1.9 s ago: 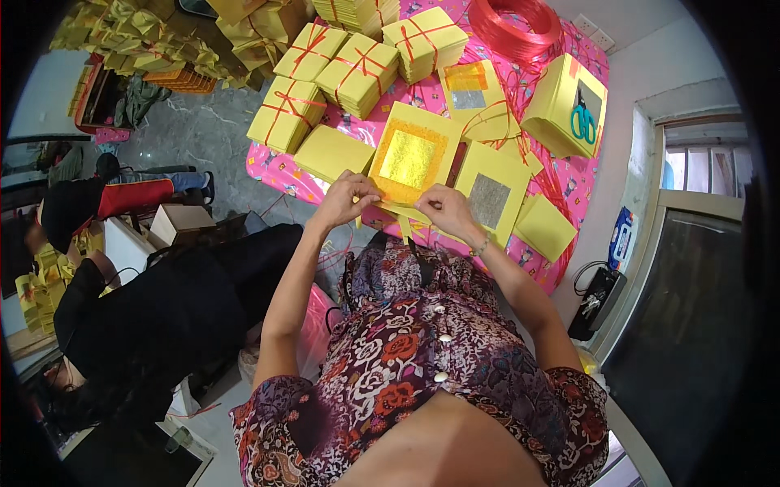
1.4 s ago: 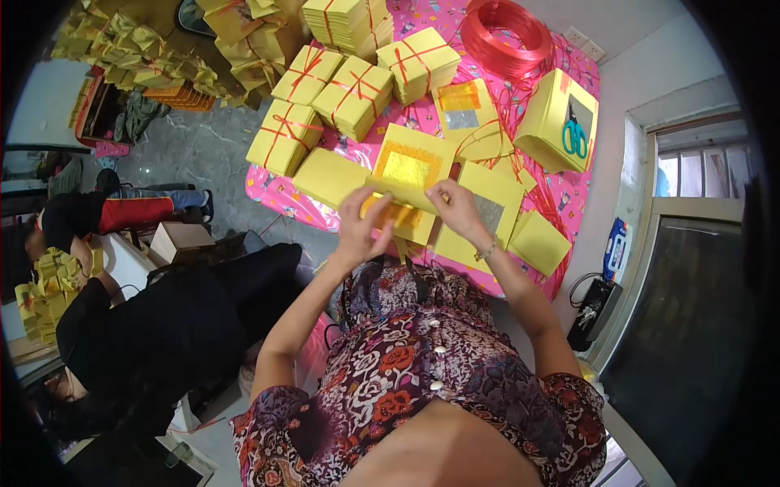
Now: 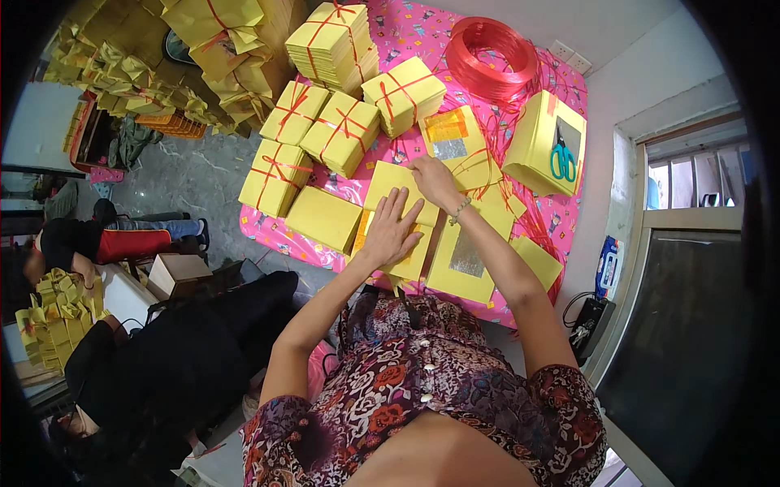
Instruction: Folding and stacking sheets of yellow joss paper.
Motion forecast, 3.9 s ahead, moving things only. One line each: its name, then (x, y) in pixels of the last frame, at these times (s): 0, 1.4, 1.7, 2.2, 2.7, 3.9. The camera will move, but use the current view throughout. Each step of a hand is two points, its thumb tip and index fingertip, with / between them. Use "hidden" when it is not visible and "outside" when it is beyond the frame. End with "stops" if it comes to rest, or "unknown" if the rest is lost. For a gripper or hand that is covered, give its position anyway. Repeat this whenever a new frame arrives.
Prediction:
gold-foil yellow joss paper sheet: (402, 191) (406, 193) (407, 190) (381, 186) (323, 212) (323, 216)
gold-foil yellow joss paper sheet: (408, 256) (408, 256) (408, 256) (408, 256) (408, 256) (389, 234)
left hand: (419, 234)/(419, 200) (399, 241)/(392, 193) (399, 220)/(387, 184) (383, 198)/(361, 194) (323, 222)/(306, 216) (357, 253)/(354, 242)
right hand: (414, 171)/(410, 168) (417, 223)/(421, 220) (418, 224)/(420, 210) (399, 227)/(396, 214) (414, 255)/(412, 245) (400, 261)/(407, 259)

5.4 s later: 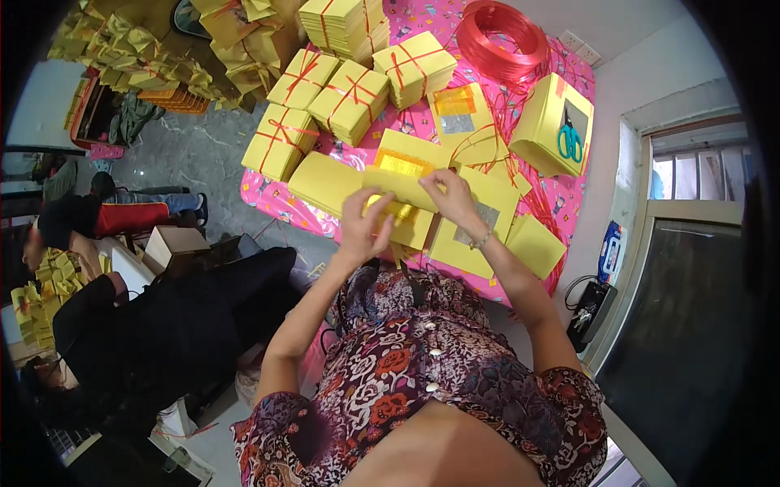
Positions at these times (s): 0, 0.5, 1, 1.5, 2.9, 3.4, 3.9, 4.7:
gold-foil yellow joss paper sheet: (406, 174) (411, 158) (412, 157) (412, 157) (415, 158) (416, 155) (395, 154) (328, 181)
left hand: (389, 217)/(390, 195) (426, 206)/(425, 168) (426, 209)/(423, 170) unknown
right hand: (421, 182)/(426, 185) (430, 142)/(435, 142) (423, 143)/(423, 139) (421, 144)/(421, 140) (416, 191)/(426, 184) (423, 185)/(430, 180) (415, 193)/(420, 174) (426, 219)/(426, 207)

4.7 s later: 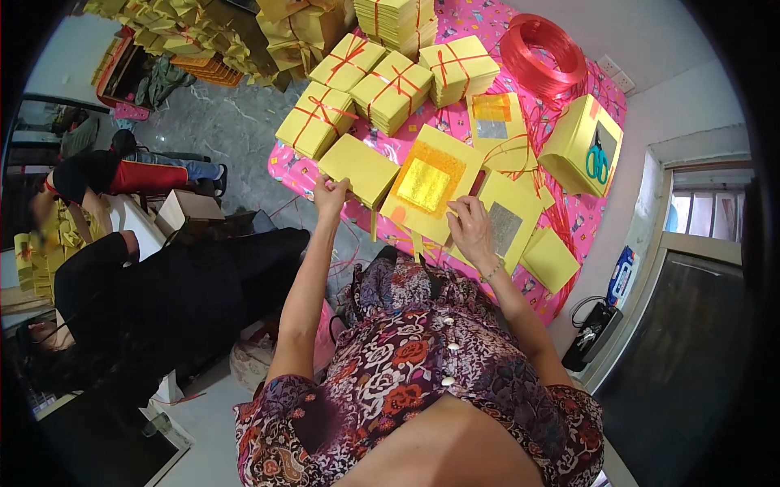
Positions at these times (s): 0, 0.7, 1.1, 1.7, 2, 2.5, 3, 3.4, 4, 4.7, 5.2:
gold-foil yellow joss paper sheet: (430, 181) (430, 181) (431, 180) (432, 178) (433, 178) (432, 178) (432, 178) (439, 170) (442, 160) stops
left hand: (346, 179)/(338, 174) (349, 187)/(343, 172) (373, 189)/(373, 177) (394, 215)/(400, 210) (395, 211)/(400, 207) (395, 209)/(397, 205) (395, 207)/(394, 204) (412, 197)/(414, 175) (449, 203)/(457, 172) (448, 205)/(455, 172) (454, 217)/(453, 173)
right hand: (451, 216)/(453, 205) (435, 236)/(438, 221) (429, 239)/(432, 230) (434, 224)/(436, 227) (433, 223)/(436, 225) (434, 221)/(436, 225) (431, 225)/(440, 222) (455, 183)/(459, 184) (462, 144)/(466, 140) (453, 143)/(451, 139) (458, 168)/(463, 161)

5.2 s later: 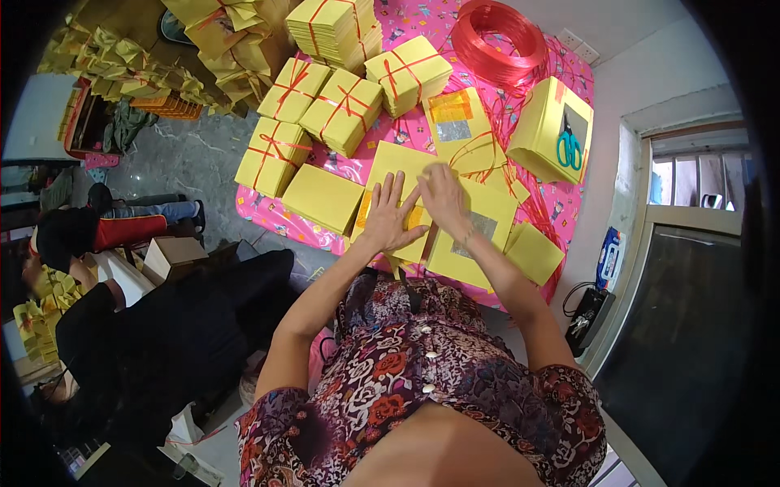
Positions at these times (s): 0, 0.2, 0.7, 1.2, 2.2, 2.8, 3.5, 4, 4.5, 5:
gold-foil yellow joss paper sheet: (403, 169) (409, 170) (409, 171) (404, 165) (330, 188) (325, 192) (315, 208) hidden hidden hidden
stack of folded yellow joss paper: (322, 201) (322, 201) (322, 201) (322, 201) (322, 201) (322, 200) (311, 218) (310, 221) (316, 224) (316, 224)
left hand: (427, 229)/(419, 184) (425, 232)/(420, 184) (408, 232)/(404, 182) (405, 184)/(380, 179) (319, 201)/(306, 199) (320, 206)/(307, 212) (316, 210)/(319, 203) (287, 228)/(309, 212) (292, 225)/(318, 209) (293, 225)/(322, 207)
right hand: (423, 179)/(428, 172) (422, 204)/(427, 202) (420, 207)/(425, 192) (423, 196)/(424, 185) (385, 226)/(378, 213) (346, 227)/(342, 208) (349, 209)/(345, 191) (348, 248)/(357, 227) (342, 250)/(346, 233) (339, 250)/(345, 219)

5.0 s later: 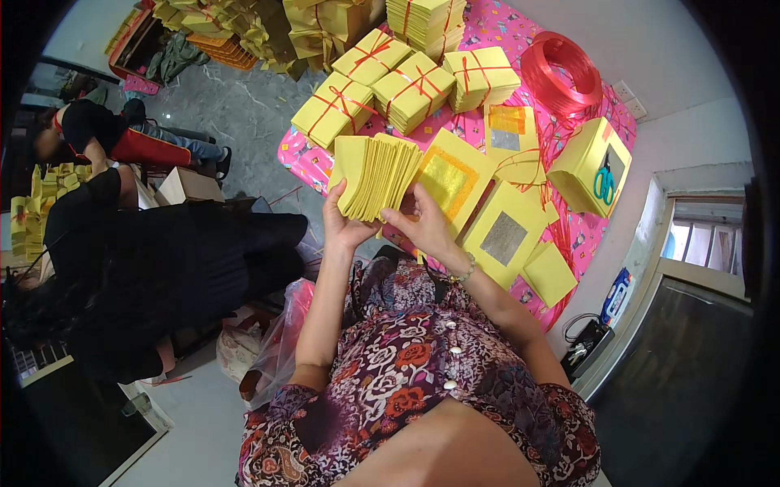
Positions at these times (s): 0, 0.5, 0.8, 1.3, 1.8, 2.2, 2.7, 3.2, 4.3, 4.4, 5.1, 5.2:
gold-foil yellow joss paper sheet: hidden hidden hidden hidden hidden hidden hidden hidden (342, 171) (340, 172) (358, 170) (362, 171)
stack of folded yellow joss paper: (374, 177) (375, 177) (377, 178) (380, 178) (378, 177) (377, 174) (378, 173) (377, 173) (345, 174) (343, 175) (361, 171) (366, 172)
left hand: (340, 180)/(371, 172) (342, 180)/(371, 171) (344, 180)/(372, 172) (346, 180)/(373, 171) (343, 177)/(371, 169) (340, 177)/(369, 169) (339, 175)/(370, 167) (340, 176)/(370, 167) (340, 182)/(343, 169) (338, 183)/(339, 170) (356, 178)/(356, 169) (360, 176)/(363, 171)
right hand: (382, 213)/(393, 187) (379, 214)/(396, 183) (380, 216)/(397, 183) (374, 217)/(402, 181) (379, 211)/(398, 185) (394, 204)/(395, 195) (392, 202)/(394, 192) (386, 204)/(393, 190) (367, 221)/(394, 180) (360, 228)/(378, 186) (430, 226)/(436, 210) (438, 228)/(443, 213)

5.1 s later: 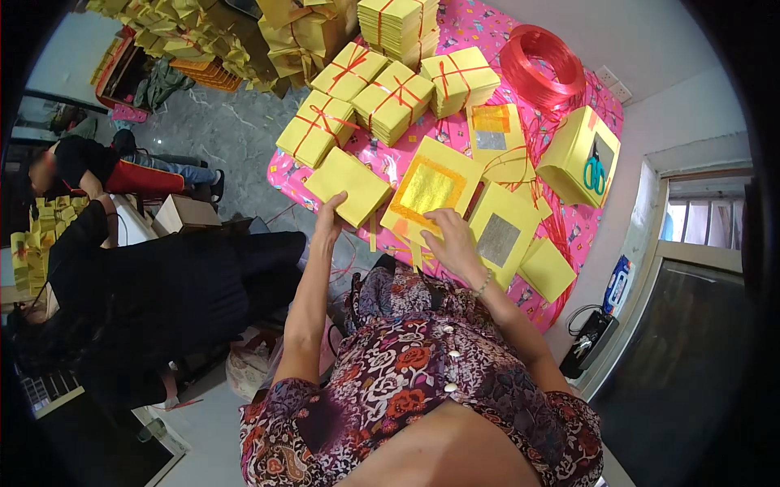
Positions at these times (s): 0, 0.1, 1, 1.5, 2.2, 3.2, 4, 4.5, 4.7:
gold-foil yellow joss paper sheet: (349, 184) (353, 184) (350, 184) (350, 186) (353, 167) (379, 102) stops
stack of folded yellow joss paper: (349, 187) (353, 188) (354, 189) (364, 192) stops
left hand: (346, 192)/(346, 184) (350, 191)/(353, 184) (347, 193)/(317, 187) (341, 194)/(323, 195) (348, 184)/(335, 189) (373, 122)/(372, 132) (479, 235)/(459, 225) (482, 232)/(476, 236) (483, 234)/(476, 238)
right hand: (423, 235)/(427, 218) (431, 236)/(435, 221) (427, 251)/(429, 231) (429, 250)/(428, 233) (430, 250)/(429, 233) (431, 247)/(438, 229) (495, 264)/(495, 261) (502, 263)/(495, 257) (510, 261)/(502, 256)

